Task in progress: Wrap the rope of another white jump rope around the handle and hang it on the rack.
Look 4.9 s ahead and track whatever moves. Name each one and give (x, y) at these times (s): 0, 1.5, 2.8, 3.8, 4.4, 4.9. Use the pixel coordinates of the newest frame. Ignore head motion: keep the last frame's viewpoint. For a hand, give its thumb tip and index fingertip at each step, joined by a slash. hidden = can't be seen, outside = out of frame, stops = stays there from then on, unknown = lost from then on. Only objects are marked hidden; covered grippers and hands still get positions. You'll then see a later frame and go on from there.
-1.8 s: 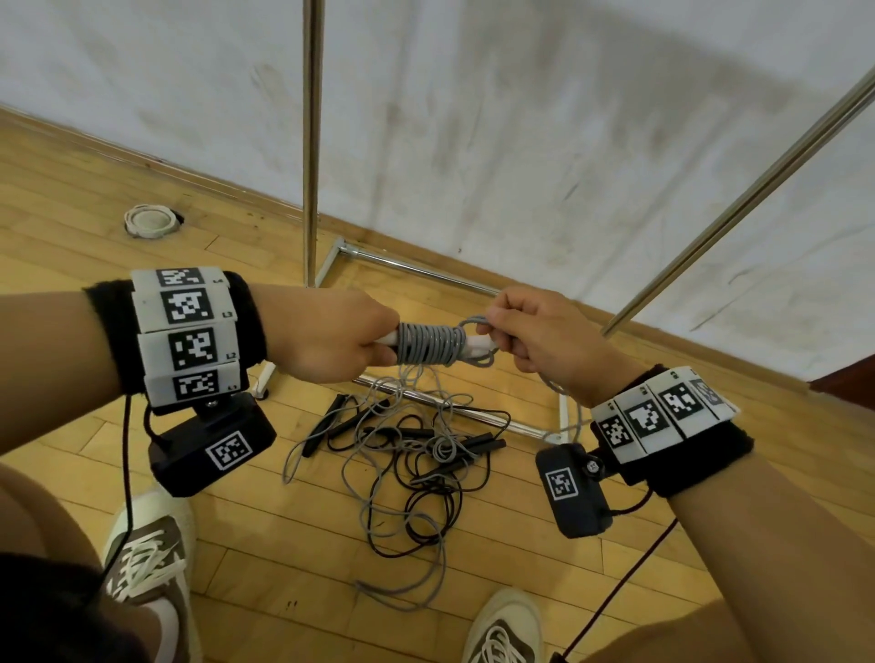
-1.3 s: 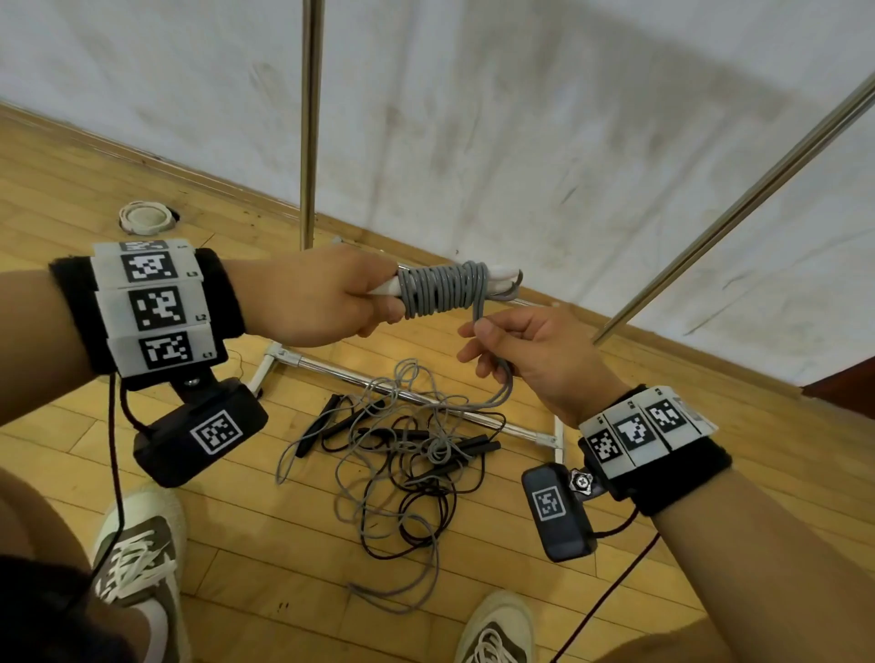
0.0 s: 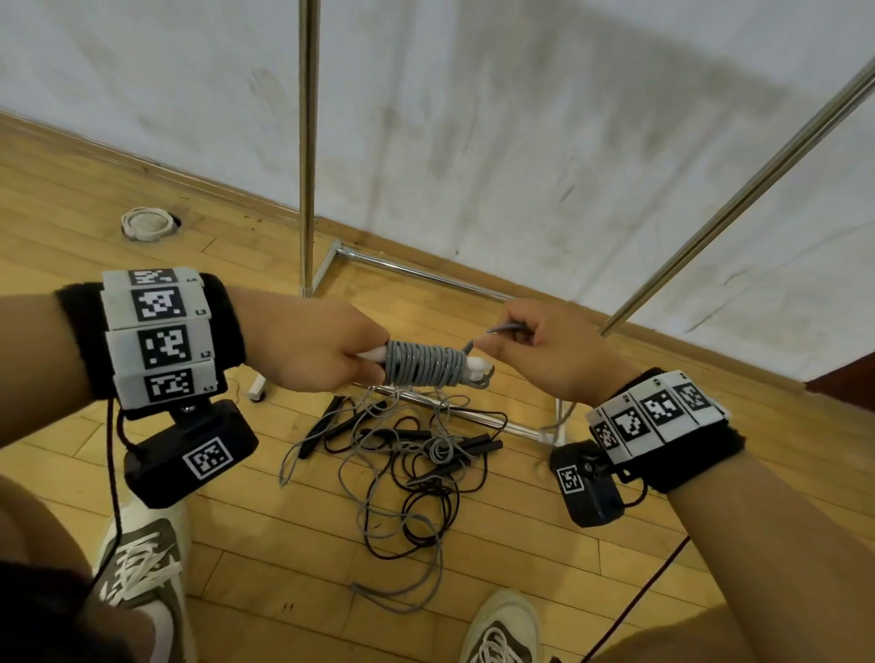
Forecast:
white-handled jump rope with gray cord: (425, 365) (442, 379) (442, 298) (436, 381) (441, 278) (452, 282)
left hand: (388, 369)/(360, 374) (397, 384)/(368, 390) (396, 317)/(376, 327) (395, 382)/(367, 383) (403, 297)/(380, 309) (422, 301)/(394, 327)
right hand: (476, 338)/(502, 352) (469, 348)/(500, 358) (462, 332)/(455, 354) (473, 316)/(493, 341) (472, 317)/(473, 316) (478, 312)/(459, 310)

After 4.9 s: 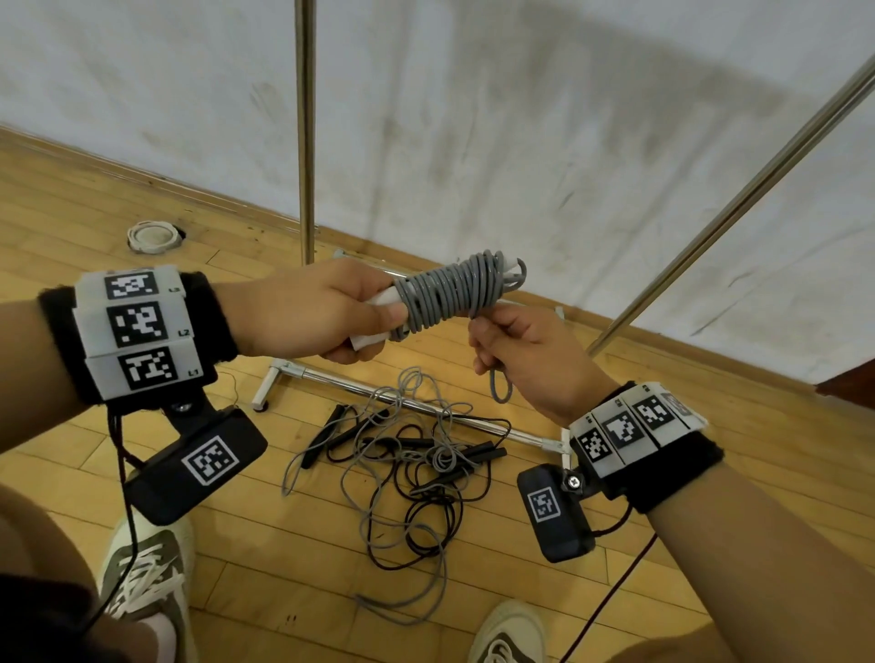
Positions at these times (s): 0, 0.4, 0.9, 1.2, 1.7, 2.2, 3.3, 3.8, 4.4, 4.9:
white-handled jump rope with gray cord: (446, 293) (417, 318) (427, 308) (407, 320) (406, 326) (405, 311) (415, 347) (416, 337) (418, 336) (422, 324)
left hand: (414, 313)/(388, 339) (425, 280)/(382, 358) (447, 298)/(428, 338) (436, 343)/(407, 335) (430, 347)/(414, 330) (426, 323)/(397, 322) (448, 379)/(414, 337) (439, 357)/(411, 346) (445, 347)/(410, 334) (432, 311)/(434, 308)
right hand: (473, 322)/(453, 321) (444, 348)/(447, 278) (404, 346)/(419, 313) (413, 364)/(402, 328) (453, 353)/(443, 345) (456, 317)/(434, 304) (431, 351)/(441, 343) (441, 353)/(438, 329) (444, 316)/(435, 321) (456, 301)/(452, 302)

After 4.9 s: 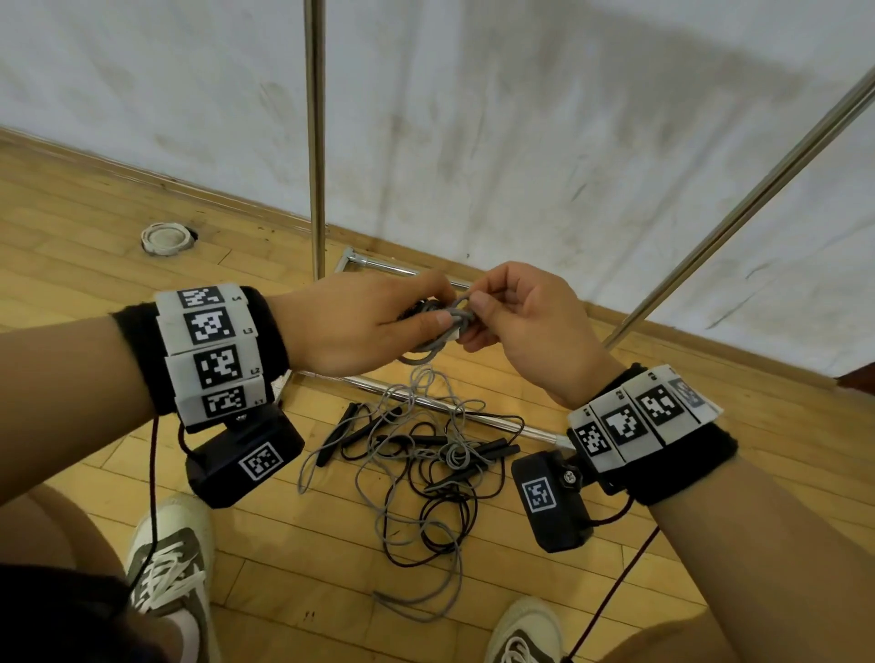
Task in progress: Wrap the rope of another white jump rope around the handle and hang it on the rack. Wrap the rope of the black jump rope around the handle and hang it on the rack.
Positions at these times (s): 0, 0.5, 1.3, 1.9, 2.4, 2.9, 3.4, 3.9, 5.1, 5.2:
white-handled jump rope with gray cord: (437, 323) (428, 346) (411, 335) (485, 373) (432, 291) (466, 129) outside outside stops
black-handled jump rope with gray cord: (409, 452) (409, 452) (409, 452) (409, 452) (409, 452) (409, 452) hidden hidden (437, 422) (433, 427)
left hand: (450, 310)/(451, 307) (454, 304)/(419, 341) (445, 329)/(443, 339) (490, 291)/(493, 287) (488, 169)/(484, 176) outside unknown
right hand: (472, 299)/(469, 300) (458, 305)/(460, 301) (510, 255)/(514, 252) (504, 255)/(503, 247) (477, 245)/(511, 235) outside unknown

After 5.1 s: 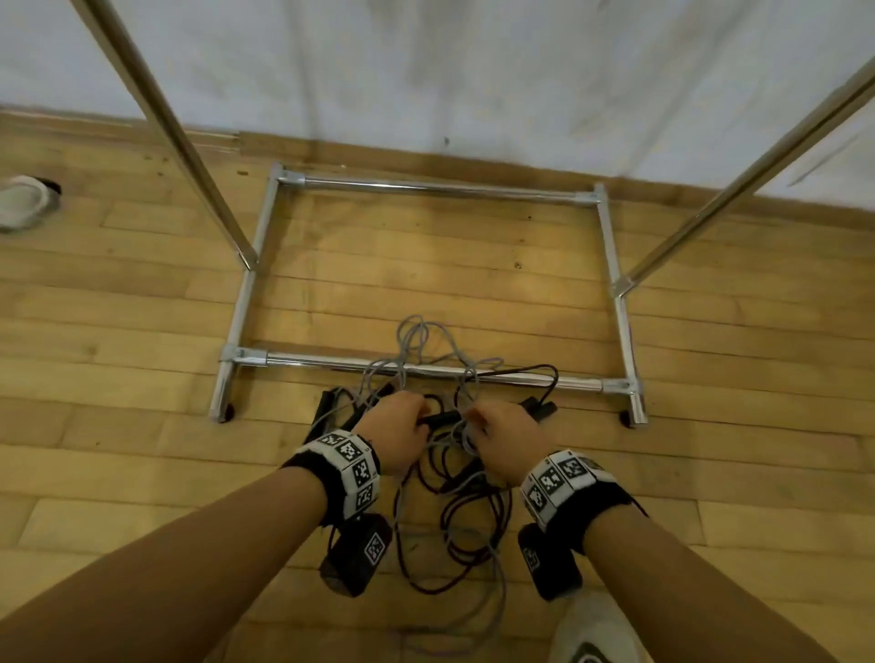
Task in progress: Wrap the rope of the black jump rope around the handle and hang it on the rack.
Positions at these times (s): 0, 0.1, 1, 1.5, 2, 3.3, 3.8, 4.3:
black-handled jump rope with gray cord: (440, 421) (436, 419) (442, 403) (546, 369) hidden hidden hidden hidden
left hand: (427, 421)/(424, 420) (422, 415)/(420, 415) (427, 396)/(424, 394) (430, 335)/(431, 346) (401, 403)/(414, 438) (356, 340)/(356, 406) (194, 95)/(239, 223) unknown
right hand: (468, 427)/(462, 420) (451, 419)/(443, 408) (471, 410)/(455, 369) (596, 307)/(574, 291) unknown

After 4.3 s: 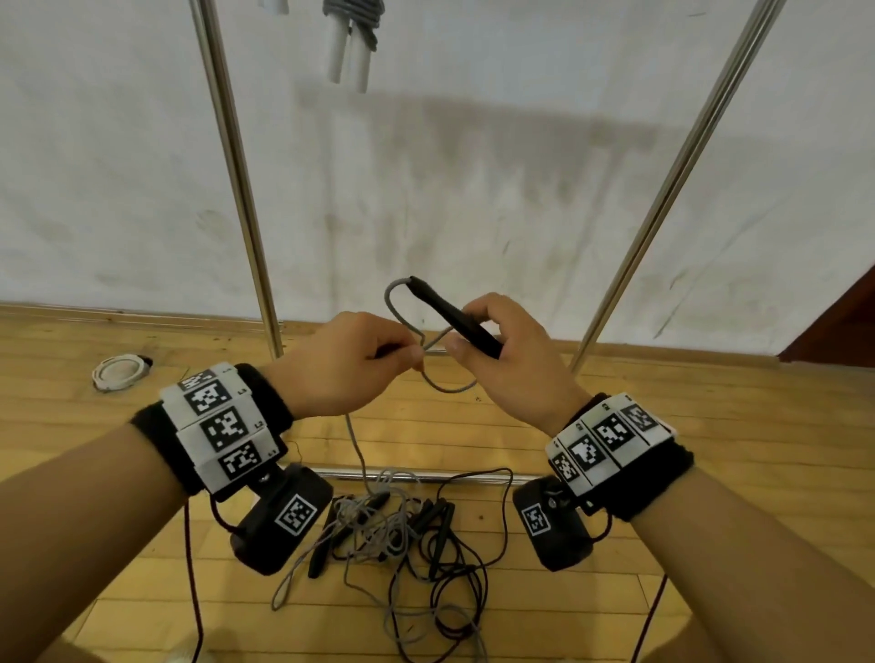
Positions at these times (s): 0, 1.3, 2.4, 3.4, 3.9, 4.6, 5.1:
black-handled jump rope with gray cord: (437, 335) (447, 359) (437, 345) (410, 372) (436, 367) (441, 362) (421, 367)
left hand: (421, 343)/(419, 369) (389, 353)/(382, 382) (383, 404)/(381, 428) (405, 401)/(404, 419) (385, 422)/(396, 416) (398, 408)/(397, 428) (404, 353)/(411, 378)
right hand: (450, 335)/(454, 326) (501, 349)/(497, 339) (490, 296)/(496, 318) (422, 331)/(440, 351) (487, 287)/(491, 307) (526, 291)/(535, 316) (436, 351)/(433, 340)

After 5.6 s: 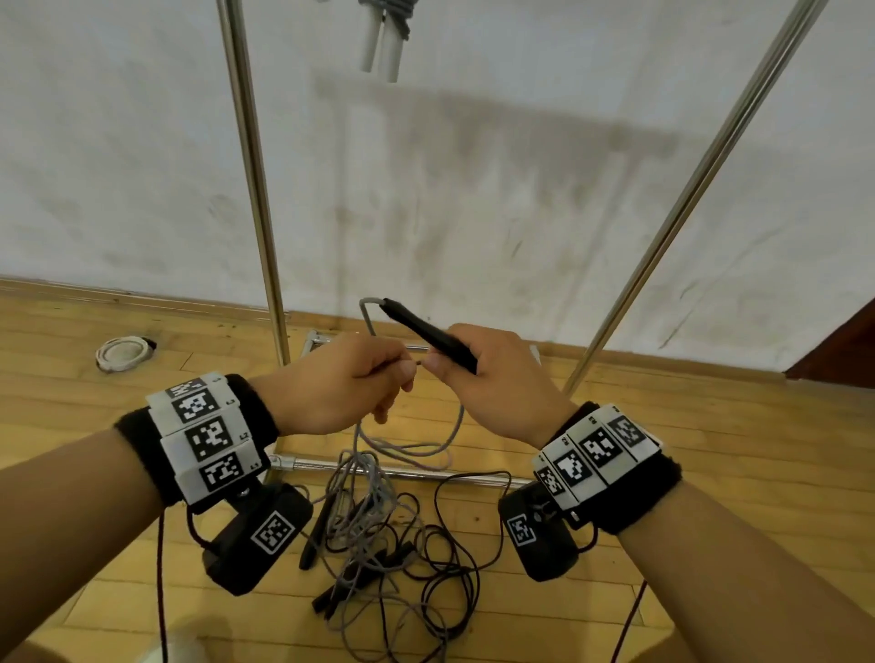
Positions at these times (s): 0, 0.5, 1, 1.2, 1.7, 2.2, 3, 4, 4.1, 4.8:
black-handled jump rope with gray cord: (417, 369) (439, 362) (424, 372) (417, 372) (425, 379) (406, 399) (402, 387) (403, 418) (398, 420) (393, 393)
left hand: (413, 359)/(408, 389) (379, 399)/(377, 426) (425, 352)/(414, 385) (410, 388)/(406, 407) (394, 415)/(394, 435) (420, 359)/(421, 388) (383, 409)/(380, 416) (411, 380)/(404, 395) (409, 396)/(396, 412) (356, 396)/(356, 408)
right hand: (425, 356)/(435, 366) (507, 306)/(514, 322) (437, 361)/(436, 365) (441, 344)/(452, 357) (503, 296)/(509, 317) (436, 372)/(431, 369) (478, 292)/(479, 310) (421, 354)/(435, 367) (420, 353)/(436, 364) (495, 334)/(495, 340)

